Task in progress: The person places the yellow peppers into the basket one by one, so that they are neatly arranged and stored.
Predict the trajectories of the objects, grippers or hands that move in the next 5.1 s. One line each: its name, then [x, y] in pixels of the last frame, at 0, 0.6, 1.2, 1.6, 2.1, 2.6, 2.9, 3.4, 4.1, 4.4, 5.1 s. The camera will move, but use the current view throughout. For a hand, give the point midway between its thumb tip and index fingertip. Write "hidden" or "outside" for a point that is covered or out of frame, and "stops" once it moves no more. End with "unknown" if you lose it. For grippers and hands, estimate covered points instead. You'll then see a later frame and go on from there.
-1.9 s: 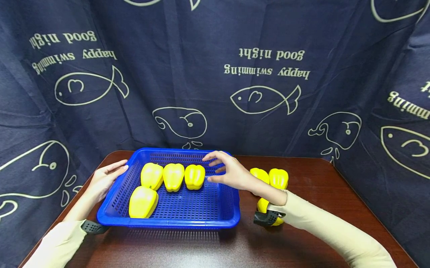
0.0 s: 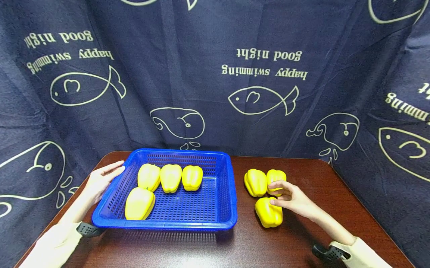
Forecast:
yellow bell pepper: [269, 212] [269, 212] [269, 212] [269, 213] [269, 213] [269, 214] [269, 214] [269, 212] [267, 198] [263, 190] [234, 182]
right hand: [271, 196] [275, 203] [273, 205] [272, 206] [273, 209] [273, 210] [273, 210] [274, 208] [270, 195] [267, 187] [238, 178]

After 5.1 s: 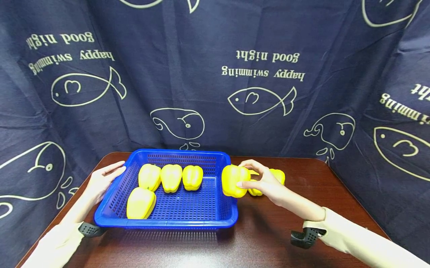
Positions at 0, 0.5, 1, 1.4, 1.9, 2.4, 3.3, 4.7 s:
yellow bell pepper: [235, 181] [214, 184] [197, 189] [186, 192] [179, 193] [175, 195] [168, 201] [164, 203]
right hand: [239, 177] [217, 178] [199, 183] [187, 187] [180, 188] [175, 191] [169, 198] [170, 199]

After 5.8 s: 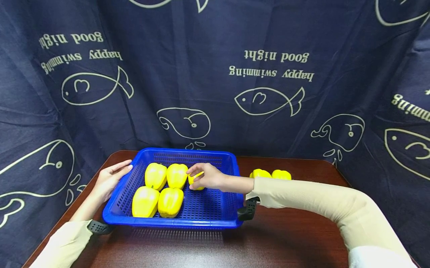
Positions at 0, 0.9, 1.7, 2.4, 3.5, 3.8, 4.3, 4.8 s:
right hand: [189, 182] [213, 168] [242, 158] [267, 163] [290, 169] [292, 169] [290, 173] [285, 177]

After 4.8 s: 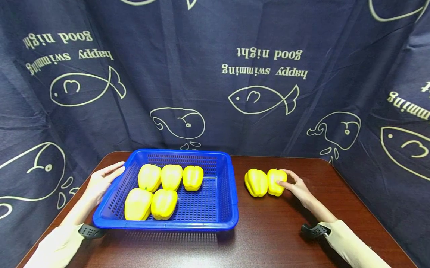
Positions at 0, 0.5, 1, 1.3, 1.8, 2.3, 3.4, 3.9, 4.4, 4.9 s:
yellow bell pepper: [277, 182] [277, 184] [277, 183] [277, 184] [278, 184] [283, 182] [253, 170] [222, 179] [206, 187] [201, 192]
right hand: [280, 177] [281, 178] [281, 178] [281, 178] [282, 178] [288, 176] [257, 165] [227, 173] [210, 180] [204, 184]

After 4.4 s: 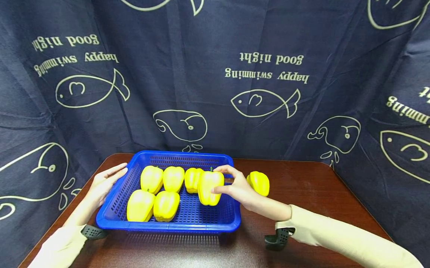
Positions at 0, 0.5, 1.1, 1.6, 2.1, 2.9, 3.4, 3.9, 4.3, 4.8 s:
yellow bell pepper: [210, 188] [205, 192] [198, 196] [193, 203] [194, 205] [191, 206] stops
right hand: [213, 182] [207, 186] [199, 190] [194, 197] [194, 199] [193, 199] [193, 202] [195, 200] [198, 191] [206, 185]

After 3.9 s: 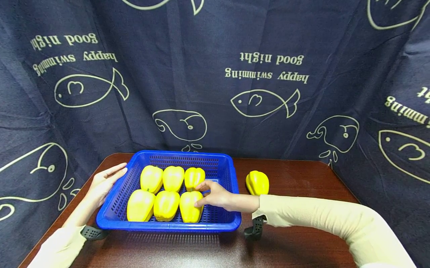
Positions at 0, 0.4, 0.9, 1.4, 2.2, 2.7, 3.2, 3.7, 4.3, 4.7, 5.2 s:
right hand: [195, 199] [199, 191] [206, 185] [221, 179] [258, 179] [268, 178] [265, 175] [263, 176] [261, 180] stops

